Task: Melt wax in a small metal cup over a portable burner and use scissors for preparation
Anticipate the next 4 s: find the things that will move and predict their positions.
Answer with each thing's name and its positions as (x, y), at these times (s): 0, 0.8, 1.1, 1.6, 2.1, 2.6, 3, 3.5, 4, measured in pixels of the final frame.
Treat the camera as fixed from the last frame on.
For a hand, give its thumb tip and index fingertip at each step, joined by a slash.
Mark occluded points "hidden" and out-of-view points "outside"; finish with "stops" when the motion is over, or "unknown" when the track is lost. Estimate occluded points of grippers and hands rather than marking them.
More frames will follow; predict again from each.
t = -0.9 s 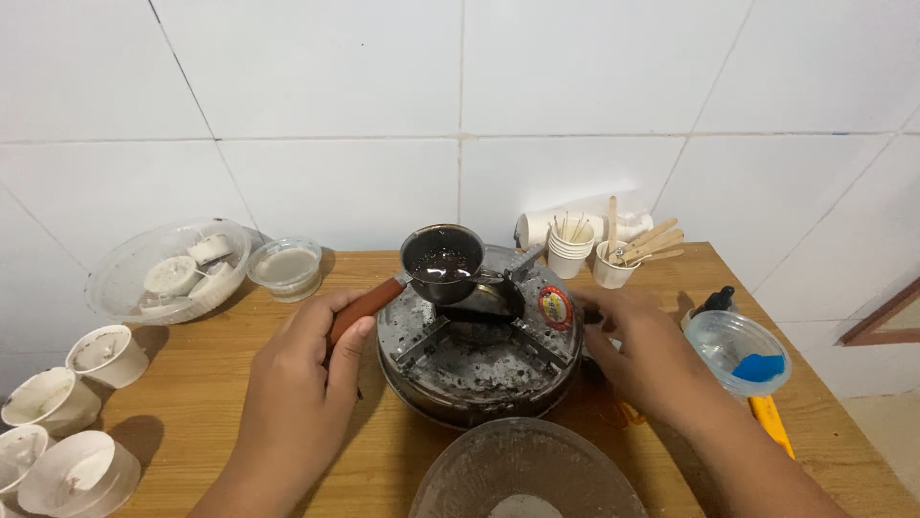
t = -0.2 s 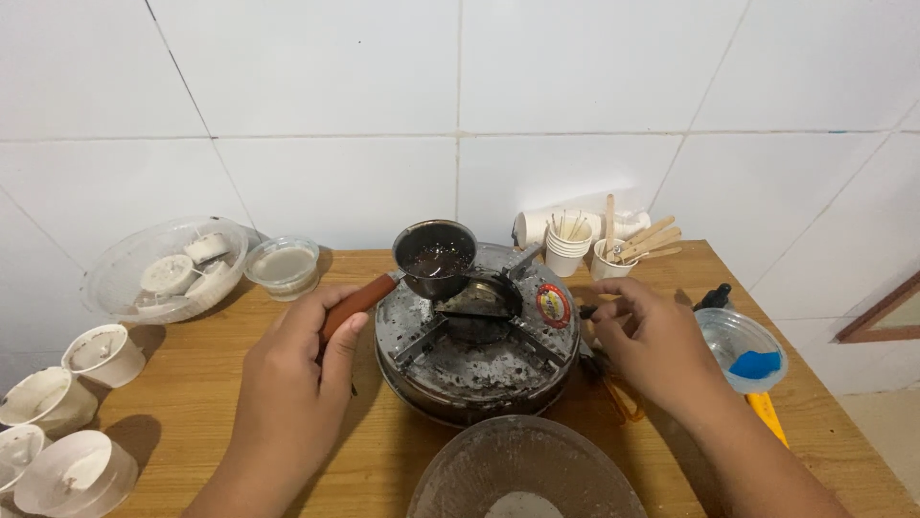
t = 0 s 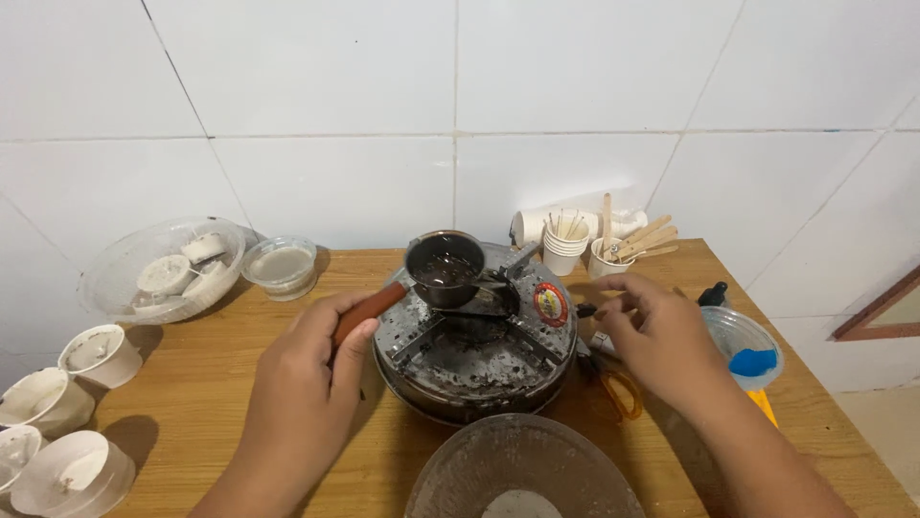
small metal cup with wooden handle: (444, 268) (452, 269) (451, 270) (448, 268) (429, 259) (422, 252) (422, 253) (456, 274) (478, 296)
left hand: (367, 326)/(368, 300) (373, 329)/(374, 300) (373, 328)/(372, 301) (369, 326)/(372, 298) (354, 318)/(361, 293) (348, 312)/(349, 290) (348, 314)/(354, 290) (380, 332)/(384, 300) (414, 347)/(420, 321)
right hand: (612, 309)/(592, 289) (628, 328)/(581, 294) (696, 435)/(717, 443) (667, 406)/(691, 427) (582, 288)/(591, 308) (508, 278)/(499, 285) (550, 272)/(580, 303) (574, 276)/(594, 326) (575, 276)/(611, 323)

